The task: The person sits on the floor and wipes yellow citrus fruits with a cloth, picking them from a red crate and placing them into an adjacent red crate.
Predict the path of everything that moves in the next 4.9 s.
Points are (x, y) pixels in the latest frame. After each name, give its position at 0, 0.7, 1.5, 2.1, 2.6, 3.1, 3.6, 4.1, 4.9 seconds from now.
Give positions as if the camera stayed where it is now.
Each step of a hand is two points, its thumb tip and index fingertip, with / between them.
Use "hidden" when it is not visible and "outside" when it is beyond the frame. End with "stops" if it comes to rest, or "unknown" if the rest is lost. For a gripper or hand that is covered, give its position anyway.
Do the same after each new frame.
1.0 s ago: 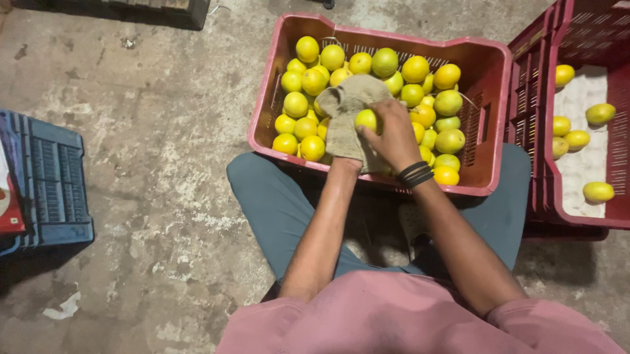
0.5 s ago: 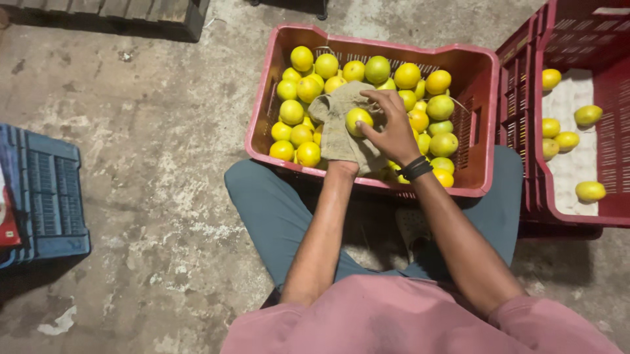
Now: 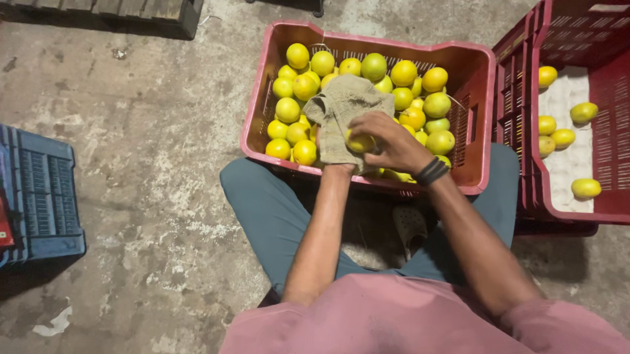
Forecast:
greenish-yellow citrus fruit: (359, 140) (565, 117) (583, 147) stops
yellow citrus fruit: (434, 80) (434, 80) (435, 78) (412, 87) (352, 124) (358, 110) (352, 140) (359, 134) (347, 143)
left hand: (323, 120)/(347, 104) (329, 116)/(349, 97) (326, 117)/(345, 101) (319, 118)/(344, 98) (328, 115)/(349, 106) (358, 117)/(366, 104) (339, 114)/(356, 105) (337, 113)/(361, 104) (331, 115)/(354, 104)
right hand: (367, 156)/(355, 133) (582, 117)/(586, 111) (424, 103)/(434, 67) (408, 100)/(413, 73) (348, 138)/(344, 111) (361, 111)/(362, 96) (353, 155)/(346, 127) (354, 146)/(355, 122) (346, 156)/(347, 128)

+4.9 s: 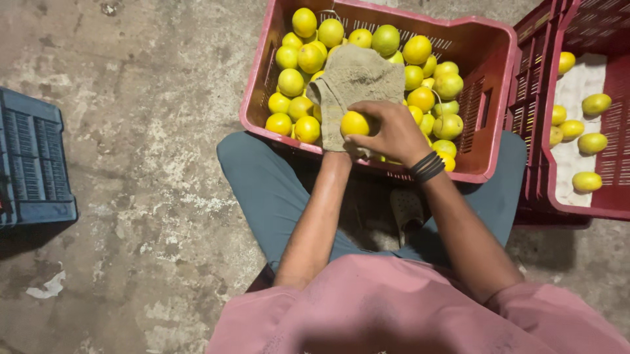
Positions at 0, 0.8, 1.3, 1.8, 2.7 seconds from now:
yellow citrus fruit: (354, 125) (363, 125) (367, 117) stops
left hand: (334, 93)/(359, 83) (338, 93)/(366, 82) (341, 96)/(370, 83) (345, 96)/(374, 80) (333, 93)/(368, 83)
right hand: (349, 138)/(353, 109) (358, 137)/(362, 110) (363, 131)/(369, 102) (363, 127)/(370, 94) (362, 134)/(365, 97)

